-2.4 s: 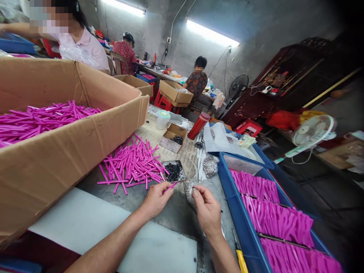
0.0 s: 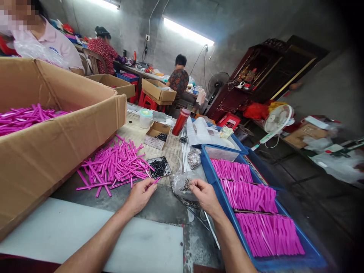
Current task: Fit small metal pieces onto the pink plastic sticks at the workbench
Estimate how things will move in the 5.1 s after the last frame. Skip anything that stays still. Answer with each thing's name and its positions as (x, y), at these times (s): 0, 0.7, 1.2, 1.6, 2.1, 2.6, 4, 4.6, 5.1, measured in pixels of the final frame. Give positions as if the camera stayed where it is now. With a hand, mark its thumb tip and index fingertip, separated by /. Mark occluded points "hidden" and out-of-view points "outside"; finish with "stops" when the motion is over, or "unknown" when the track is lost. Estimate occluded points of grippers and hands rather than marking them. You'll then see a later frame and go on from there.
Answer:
pink plastic stick: (156, 181) (156, 182) (155, 183) (157, 183) (156, 182) (159, 187) (179, 202) stops
left hand: (156, 185)/(156, 190) (156, 186)/(156, 191) (156, 186)/(156, 190) (156, 186)/(159, 189) (155, 188)/(159, 178) (159, 191)/(164, 183) (177, 212)/(182, 200) (174, 213)/(179, 201) (174, 214)/(180, 202)
right hand: (191, 185)/(190, 190) (174, 210)/(169, 213) (172, 212)/(169, 215) (172, 210)/(169, 213) (173, 208)/(168, 211) (169, 193)/(168, 194) (181, 203)/(177, 205) (180, 203)/(177, 208) (181, 203)/(177, 210)

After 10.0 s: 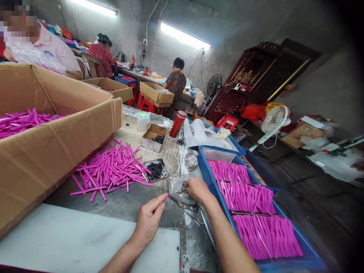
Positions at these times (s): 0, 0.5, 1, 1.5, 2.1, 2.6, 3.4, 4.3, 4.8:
right hand: (190, 188)/(188, 189) (189, 184)/(187, 187) (175, 214)/(172, 220) (178, 214)/(174, 219) (176, 213)/(172, 217) (175, 212)/(173, 216) (174, 201)/(174, 204) (173, 199)/(171, 205) (172, 199)/(171, 205)

